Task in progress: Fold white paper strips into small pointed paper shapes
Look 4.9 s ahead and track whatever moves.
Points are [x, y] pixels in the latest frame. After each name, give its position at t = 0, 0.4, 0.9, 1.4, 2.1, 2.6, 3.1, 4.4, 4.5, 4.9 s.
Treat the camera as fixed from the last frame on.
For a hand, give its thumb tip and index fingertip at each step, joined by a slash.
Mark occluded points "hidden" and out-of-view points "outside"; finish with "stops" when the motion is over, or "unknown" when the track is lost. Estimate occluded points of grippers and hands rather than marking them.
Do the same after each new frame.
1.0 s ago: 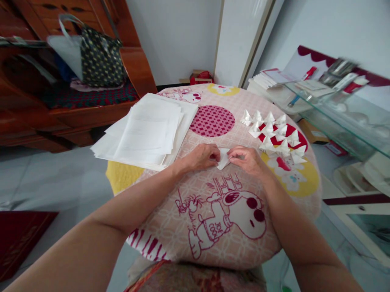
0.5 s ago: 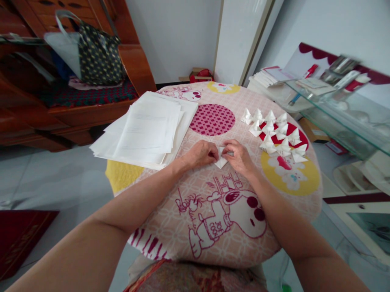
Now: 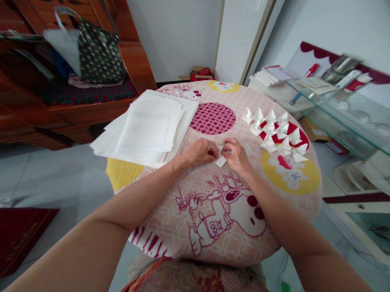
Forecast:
left hand: [213, 158]/[217, 161] [214, 158]/[222, 159] [213, 158]/[221, 161] [213, 158]/[221, 161] [213, 159]/[221, 161] [214, 158]/[221, 160] [214, 160]/[218, 163] [217, 170]/[221, 166] stops
right hand: [223, 153]/[222, 154] [223, 153]/[222, 154] [224, 151]/[221, 151] [222, 157]/[223, 152] [233, 150]/[231, 148] [225, 162]/[223, 150] [224, 159]/[223, 155] [225, 152]/[224, 155] stops

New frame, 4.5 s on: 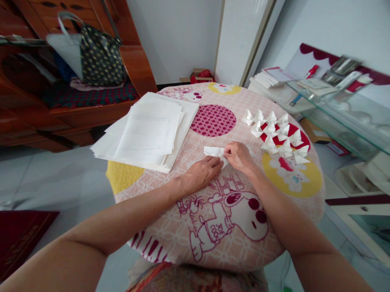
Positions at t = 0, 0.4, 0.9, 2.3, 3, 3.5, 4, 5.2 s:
right hand: [225, 154]/[224, 157] [225, 154]/[224, 157] [228, 158]/[223, 155] [231, 158]/[228, 159] [226, 152]/[220, 148] [222, 152]/[215, 148] [223, 152]/[215, 149] [226, 156]/[224, 162]

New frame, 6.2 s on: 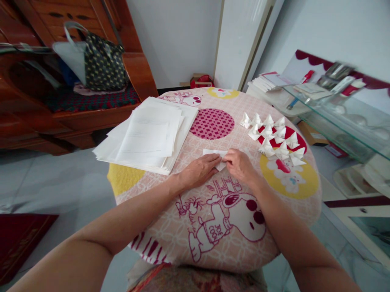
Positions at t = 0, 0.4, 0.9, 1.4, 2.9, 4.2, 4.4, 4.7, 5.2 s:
left hand: [217, 170]/[224, 161] [216, 170]/[222, 163] [216, 170]/[222, 163] [213, 167]/[214, 165] [212, 153]/[209, 152] [205, 163]/[204, 166] [201, 164]/[204, 164] [201, 163]/[204, 163] [205, 163]/[204, 164]
right hand: [228, 162]/[223, 166] [222, 155]/[222, 157] [237, 157]/[237, 159] [229, 158]/[230, 159] [229, 152]/[232, 156] [226, 165]/[227, 170] stops

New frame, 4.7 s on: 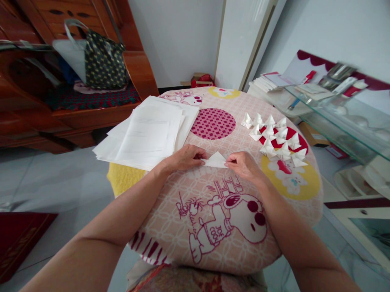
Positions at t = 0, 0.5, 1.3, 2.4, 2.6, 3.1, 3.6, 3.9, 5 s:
left hand: [202, 163]/[205, 163] [205, 163]/[205, 164] [207, 162]/[205, 162] [207, 162]/[204, 163] [206, 162]/[204, 163] [212, 166]/[223, 169] [211, 166]/[221, 169] [213, 166]/[221, 169] [214, 163]/[218, 156]
right hand: [227, 164]/[227, 169] [226, 164]/[227, 168] [226, 164]/[228, 167] [226, 163]/[227, 167] [226, 164]/[228, 166] [234, 163]/[235, 163] [225, 166]/[222, 166] [233, 167]/[230, 168] [221, 167]/[222, 166]

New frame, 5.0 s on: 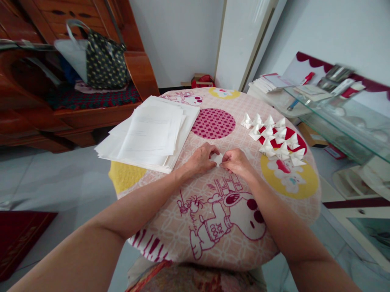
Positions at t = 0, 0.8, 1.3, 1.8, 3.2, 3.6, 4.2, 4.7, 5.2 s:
small folded white paper: [217, 159] [217, 160] [221, 162] [218, 147] [220, 153] stops
left hand: [214, 162]/[218, 155] [210, 160]/[215, 155] [213, 165]/[215, 162] [215, 147]/[209, 150] [216, 155]/[220, 154] [215, 156]/[219, 154] [217, 156]/[220, 156] [216, 155]/[220, 152] [212, 152]/[217, 148]
right hand: [221, 166]/[222, 166] [223, 163]/[224, 164] [232, 153]/[232, 157] [229, 145]/[229, 152] [221, 153]/[218, 157] [220, 155]/[218, 158] [220, 155]/[219, 161] [224, 155]/[224, 162] [226, 152]/[222, 146]

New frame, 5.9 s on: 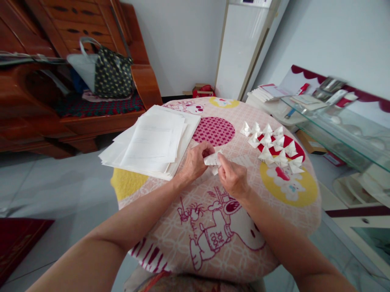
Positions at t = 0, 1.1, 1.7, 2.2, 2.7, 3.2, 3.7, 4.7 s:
small folded white paper: [214, 161] [212, 164] [211, 175] [221, 163] [221, 163] stops
left hand: [215, 157]/[213, 156] [214, 159]/[210, 156] [214, 166]/[216, 164] [218, 159]/[221, 153] [221, 163]/[220, 157] [218, 161]/[218, 161] [218, 162]/[218, 163] [220, 160]/[222, 160]
right hand: [222, 164]/[215, 154] [217, 167]/[213, 159] [215, 177]/[215, 171] [222, 167]/[225, 166] [225, 159]/[225, 163] [225, 157]/[223, 162] [224, 158]/[222, 162] [227, 157]/[228, 168]

